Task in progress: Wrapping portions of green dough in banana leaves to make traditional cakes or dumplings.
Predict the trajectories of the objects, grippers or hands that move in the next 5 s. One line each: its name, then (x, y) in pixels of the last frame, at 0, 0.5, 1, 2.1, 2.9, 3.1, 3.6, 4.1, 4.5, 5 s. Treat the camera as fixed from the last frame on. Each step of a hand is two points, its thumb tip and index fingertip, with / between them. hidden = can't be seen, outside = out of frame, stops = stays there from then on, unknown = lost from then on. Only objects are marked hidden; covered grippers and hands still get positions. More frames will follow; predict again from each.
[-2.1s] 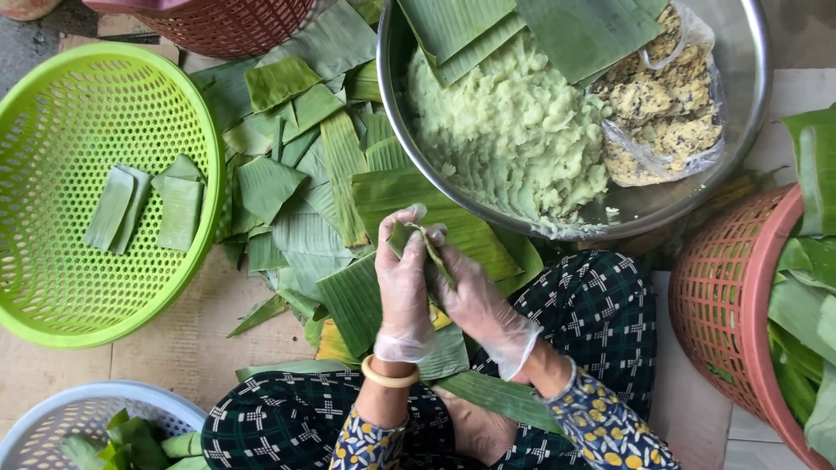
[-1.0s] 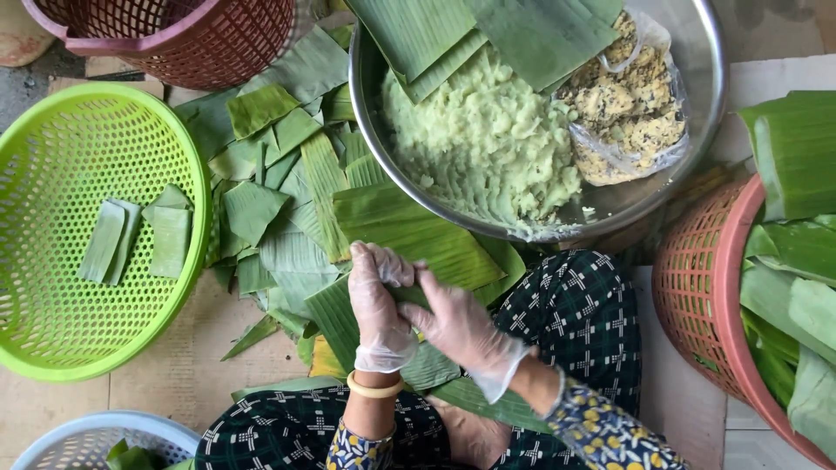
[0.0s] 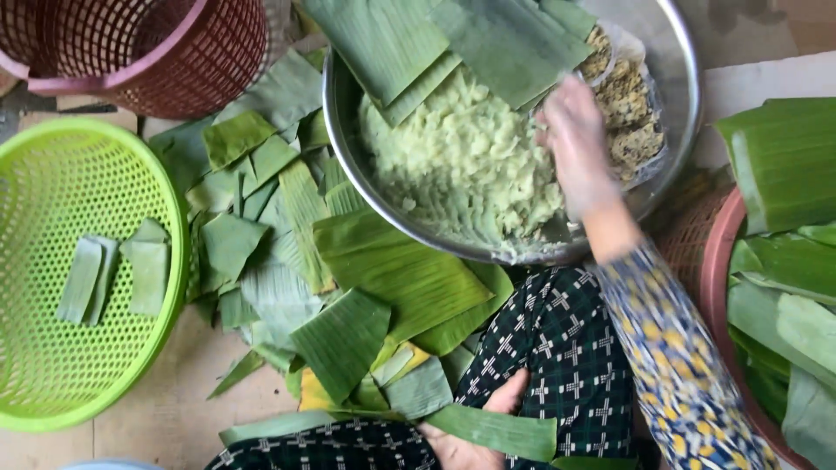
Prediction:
banana leaf wrapper: (512, 47) (486, 94) (376, 238) stops
second banana leaf wrapper: (572, 18) (429, 158) (323, 261) (333, 281) stops
portion of green dough: hidden hidden hidden (496, 237) (403, 253) (386, 263) (413, 275) (400, 264) (422, 293) (410, 270)
left hand: (517, 379)/(426, 380) (444, 225)/(421, 170) (347, 274)/(333, 250) (303, 282)/(296, 261) (403, 240)/(393, 197) (383, 249)/(383, 227) (283, 267)/(304, 238) (361, 248)/(375, 235) (417, 263)/(409, 249) (430, 263)/(413, 239)
right hand: (540, 103)/(557, 76) (527, 100)/(581, 17) (467, 160)/(461, 126) (493, 231)/(472, 212) (403, 261)/(409, 258) (393, 266)/(390, 248) (409, 268)/(411, 285) (384, 273)/(380, 269) (422, 283)/(416, 269) (442, 264)/(424, 250)

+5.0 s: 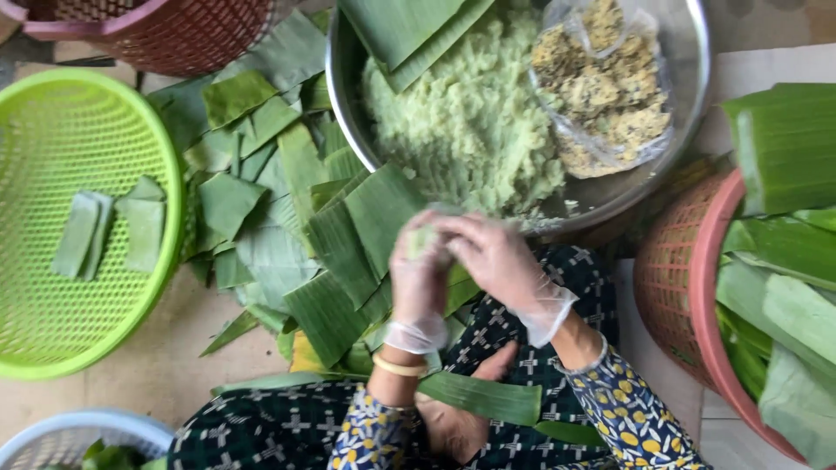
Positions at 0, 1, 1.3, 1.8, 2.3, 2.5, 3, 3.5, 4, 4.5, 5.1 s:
portion of green dough: (422, 242) (420, 248) (421, 250) (422, 254) (431, 257) (435, 257) (505, 248) (500, 186) (499, 177) (492, 169) (495, 170)
left hand: (442, 236)/(426, 212) (427, 242)/(425, 221) (423, 243)/(426, 223) (423, 245)/(427, 224) (432, 247)/(435, 228) (437, 245)/(442, 227) (521, 245)/(528, 209) (511, 183)/(504, 157) (494, 153)/(495, 143) (456, 139)/(491, 130) (468, 141)/(482, 132)
right hand: (455, 237)/(437, 221) (563, 97)/(551, 86) (595, 144)/(591, 115) (603, 132)/(596, 124) (582, 139)/(566, 97) (582, 140)/(561, 108) (577, 143)/(569, 120) (580, 144)/(568, 134) (573, 140)/(564, 124) (512, 159)/(498, 154) (521, 147)/(503, 134)

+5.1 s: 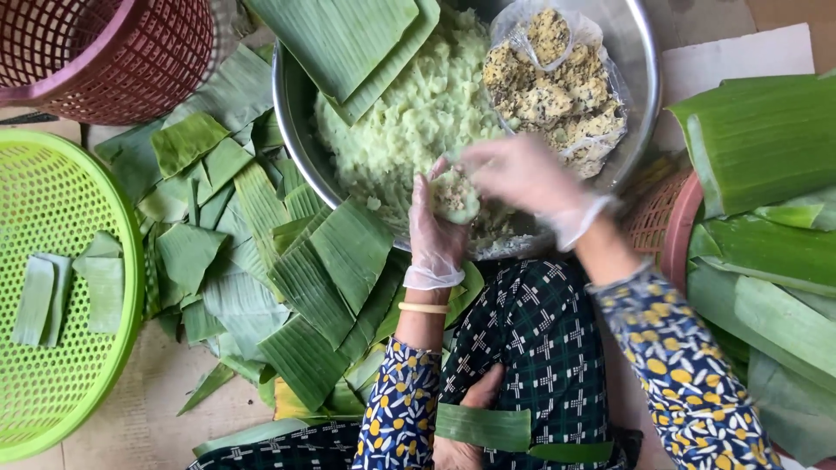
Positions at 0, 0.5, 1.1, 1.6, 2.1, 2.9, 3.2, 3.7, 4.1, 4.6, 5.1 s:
banana leaf wrapper: (351, 252) (351, 252) (351, 252) (351, 252) (351, 252) (351, 252) (351, 252) (351, 252) (351, 252) (351, 252) (305, 290)
portion of green dough: (455, 198) (451, 200) (447, 197) (450, 194) (440, 199) (453, 203) (442, 201) (406, 223) (424, 237) (428, 229) (315, 274)
left hand: (423, 172)/(438, 160) (426, 174)/(434, 159) (415, 176)/(438, 160) (428, 176)/(437, 161) (419, 173)/(431, 165) (404, 180)/(425, 151) (419, 169)/(447, 162) (365, 185)/(402, 180) (396, 204)/(441, 197) (392, 213)/(419, 192) (301, 285)/(248, 259)
right hand: (477, 175)/(457, 163) (536, 153)/(525, 149) (456, 189)/(447, 189) (442, 203)/(439, 188) (447, 219)/(441, 182) (424, 191)/(430, 173) (435, 185)/(429, 160) (405, 231)/(397, 195) (425, 244)/(411, 228) (413, 228)/(418, 192) (303, 280)/(289, 253)

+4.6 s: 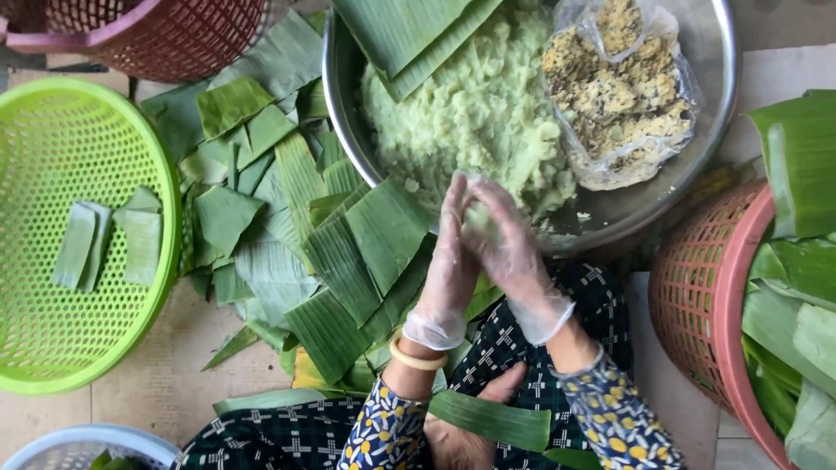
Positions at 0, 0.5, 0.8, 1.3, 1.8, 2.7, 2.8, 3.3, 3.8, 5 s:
banana leaf wrapper: (387, 232) (339, 266) (346, 275) (350, 276) (361, 285) (371, 275) (373, 279) (391, 291) (387, 261) (397, 290)
portion of green dough: (475, 217) (358, 251) (385, 272) (385, 276) (356, 273) (367, 277) (371, 281) (374, 287) hidden hidden
left hand: (442, 197)/(469, 179) (336, 261)/(289, 230) (315, 252)/(310, 248) (350, 266)/(342, 246) (303, 252)/(338, 238) (326, 256)/(361, 252) (327, 252)/(364, 249) (342, 256)/(381, 240) (355, 245)/(368, 224) (402, 279)/(397, 268)
right hand: (462, 215)/(467, 178) (346, 255)/(334, 228) (374, 264)/(366, 248) (377, 263)/(364, 239) (370, 291)/(354, 249) (382, 308)/(356, 273) (385, 300)/(362, 263) (388, 281)/(413, 225) (387, 294)/(395, 257) (444, 236)/(431, 193)

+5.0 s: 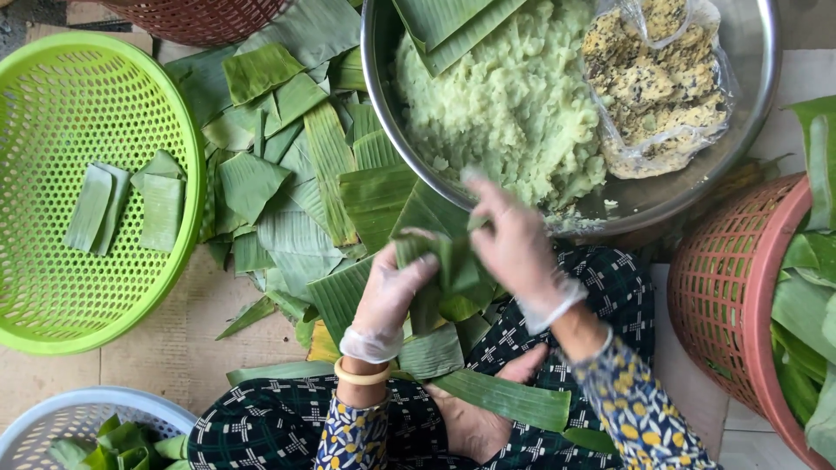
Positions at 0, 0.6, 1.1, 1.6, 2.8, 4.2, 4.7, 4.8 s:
banana leaf wrapper: (438, 265) (433, 274) (428, 266) (418, 277) (121, 458) hidden hidden hidden
portion of green dough: hidden hidden hidden hidden hidden (489, 221) (479, 214) (481, 200)
left hand: (439, 256)/(434, 245) (411, 230)/(418, 232) (414, 232)/(435, 249) (381, 234)/(394, 226) (452, 355)/(380, 342) (415, 200)/(432, 179) (469, 177)/(471, 164) (466, 164)/(472, 160)
right hand: (482, 216)/(473, 171) (422, 279)/(426, 281) (410, 295)/(416, 275) (416, 297)/(420, 275) (498, 195)/(484, 171) (497, 183)/(486, 182) (478, 209)/(472, 185) (492, 218)/(481, 170)

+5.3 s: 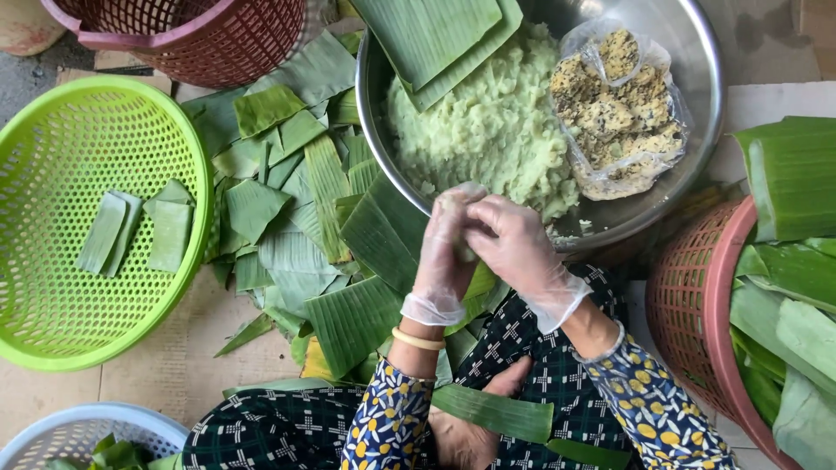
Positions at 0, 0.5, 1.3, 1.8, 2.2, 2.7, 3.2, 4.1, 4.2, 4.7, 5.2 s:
portion of green dough: (465, 239) (454, 231) (439, 245) (420, 241) (485, 201) (477, 171) (477, 168) (470, 163) (473, 166) (491, 169) (477, 168)
left hand: (444, 196)/(465, 192) (447, 221)/(441, 208) (437, 244)/(437, 209) (448, 242)/(434, 221) (478, 181)/(490, 155) (470, 140)/(462, 140) (481, 147)/(477, 140) (454, 141)/(477, 134) (447, 140)/(477, 131) (459, 145)/(486, 135) (454, 144)/(478, 138)
right hand: (466, 234)/(459, 222) (491, 211)/(480, 199) (456, 259)/(437, 211) (471, 225)/(464, 218) (504, 205)/(500, 174) (572, 125)/(566, 112) (555, 123)/(545, 112) (481, 164)/(471, 159) (486, 162)/(477, 152) (571, 131)/(568, 120) (495, 169)/(476, 158)

